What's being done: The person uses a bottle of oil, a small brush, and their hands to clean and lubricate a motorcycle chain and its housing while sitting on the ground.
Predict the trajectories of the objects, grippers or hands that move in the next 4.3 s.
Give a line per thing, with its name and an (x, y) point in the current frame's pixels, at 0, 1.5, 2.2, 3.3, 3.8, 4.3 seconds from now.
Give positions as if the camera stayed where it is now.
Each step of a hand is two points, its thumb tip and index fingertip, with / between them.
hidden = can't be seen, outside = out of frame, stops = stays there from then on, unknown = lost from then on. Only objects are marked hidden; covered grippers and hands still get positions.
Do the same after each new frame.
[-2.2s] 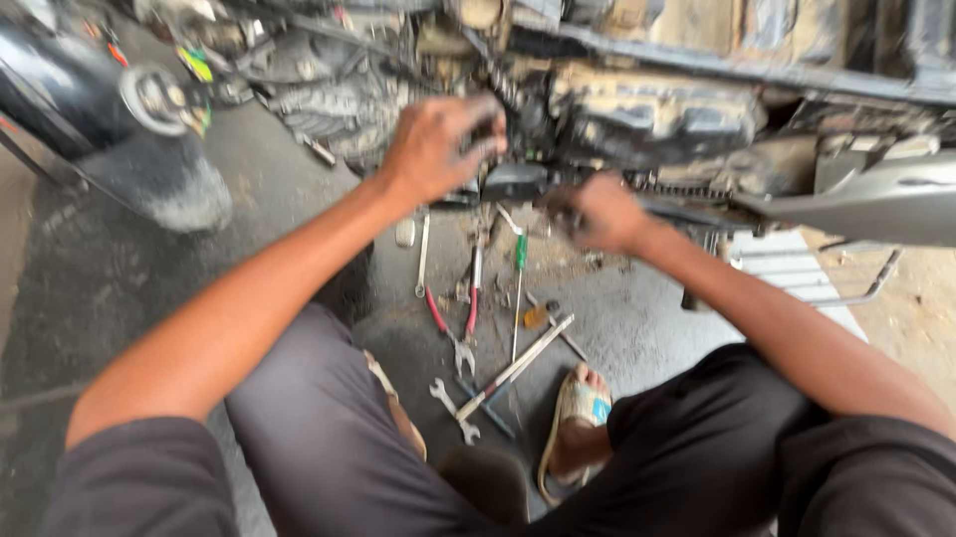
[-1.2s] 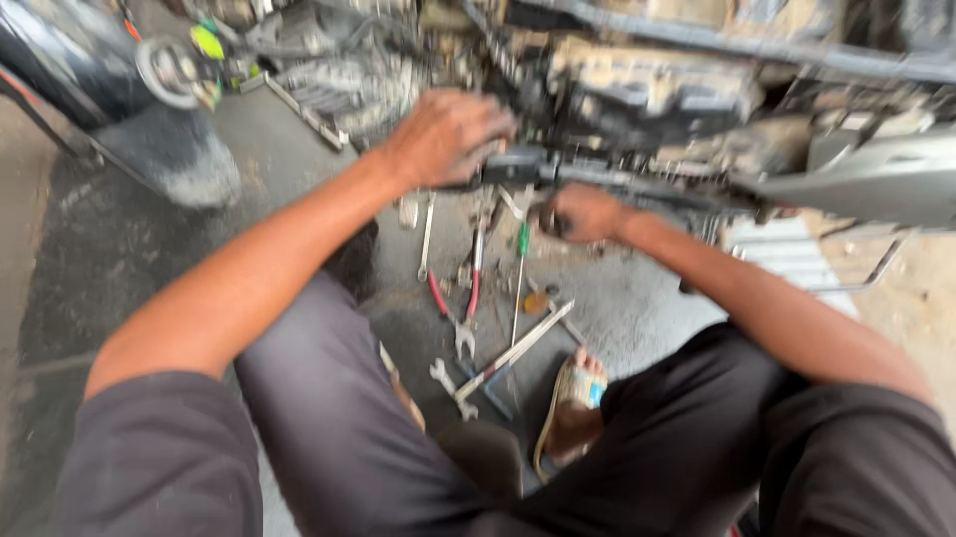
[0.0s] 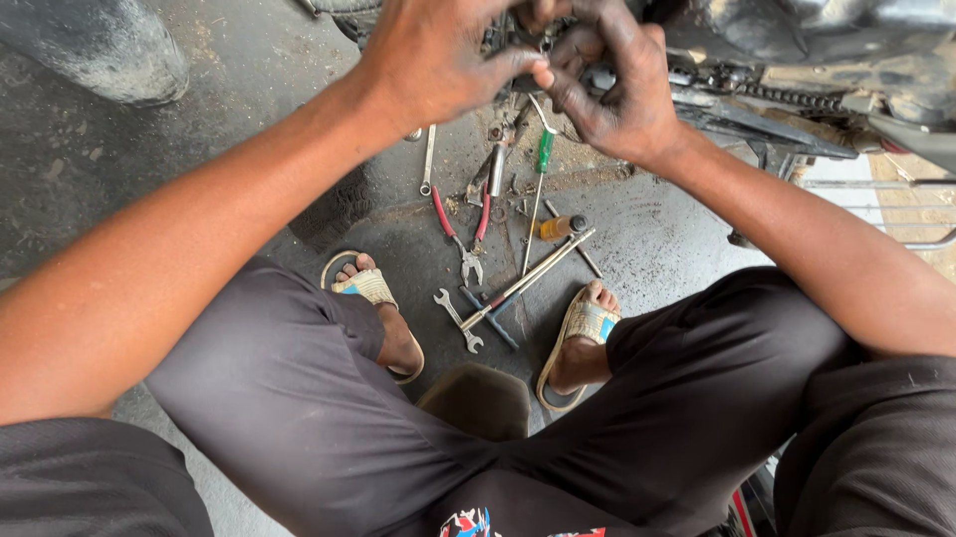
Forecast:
small metal socket: (526, 30) (525, 19) (518, 25) (503, 53) (528, 63) (533, 48)
left hand: (531, 75)/(527, 26) (536, 39)/(542, 6) (521, 51)/(544, 21) (524, 64)/(529, 49) (518, 60)/(543, 56) (535, 67)/(541, 51)
right hand: (534, 68)/(552, 19) (543, 158)/(528, 126) (543, 157)/(532, 129) (534, 165)/(525, 143) (552, 169)/(530, 145) (542, 169)/(531, 149)

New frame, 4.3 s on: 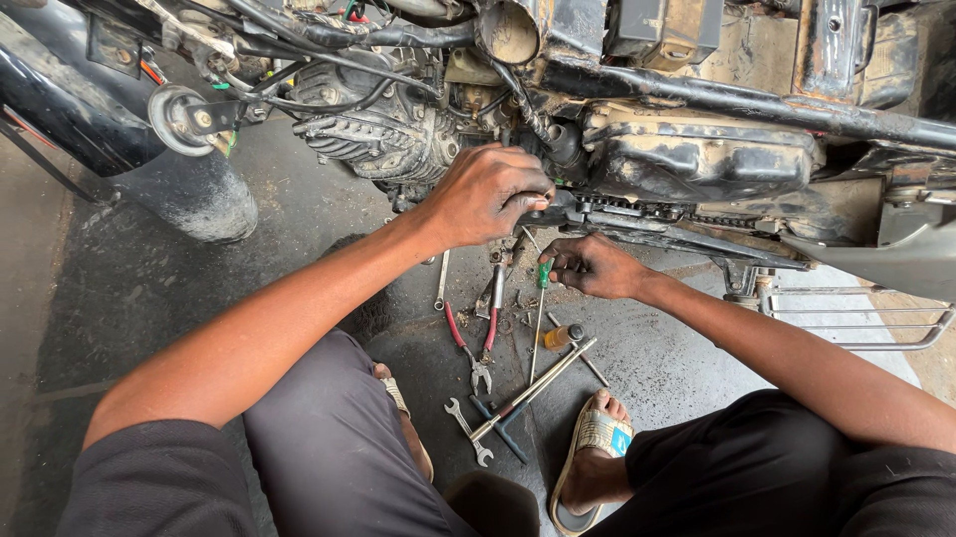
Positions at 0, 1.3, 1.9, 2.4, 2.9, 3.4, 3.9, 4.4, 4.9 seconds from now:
small metal socket: (541, 194) hidden hidden (514, 159) (532, 171) stops
left hand: (542, 206)/(546, 195) (530, 238)/(546, 208) (532, 185)/(526, 152) (525, 178)/(518, 151) (544, 188)/(532, 158) stops
right hand: (551, 278)/(542, 262) (552, 274)/(540, 256) (586, 260)/(559, 238) (568, 265)/(557, 247) (560, 263)/(568, 248) (552, 263)/(578, 258) (547, 263)/(564, 245) (564, 236)/(610, 187) (533, 248)/(560, 197)

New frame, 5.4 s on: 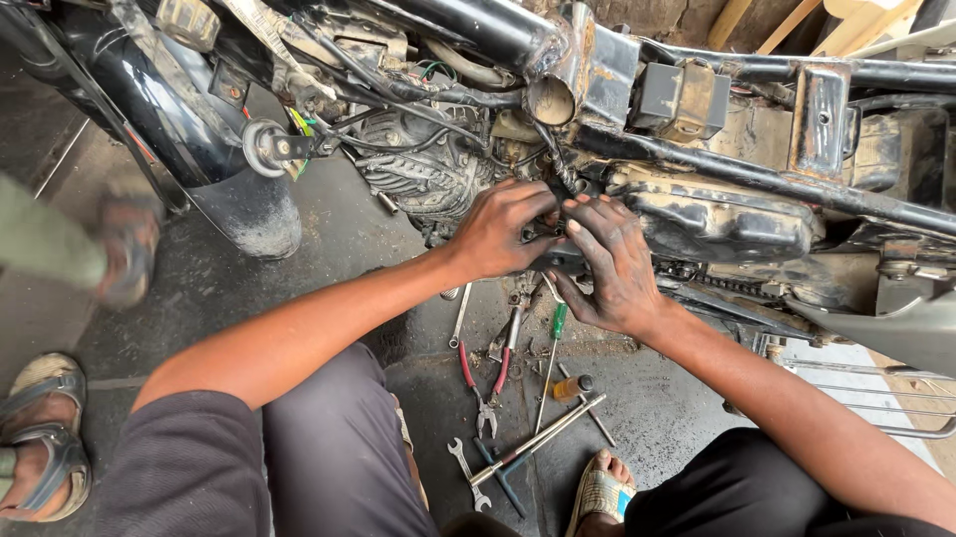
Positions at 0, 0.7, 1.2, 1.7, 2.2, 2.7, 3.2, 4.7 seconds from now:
small metal socket: (547, 225) (545, 225) (537, 218) (543, 221) (523, 226) (549, 224) (542, 227) (539, 226)
left hand: (553, 241)/(550, 207) (551, 241)/(539, 214) (545, 226)/(545, 203) (543, 235)/(544, 206) (530, 236)/(531, 213) (551, 243)/(555, 226) (544, 238)/(547, 221) (531, 240)/(540, 218)
right hand: (550, 273)/(572, 223) (546, 271)/(569, 195) (552, 302)/(533, 245) (555, 302)/(541, 248) (714, 331)/(716, 192) (558, 348)/(541, 312) (552, 317)/(540, 266) (553, 318)/(543, 273)

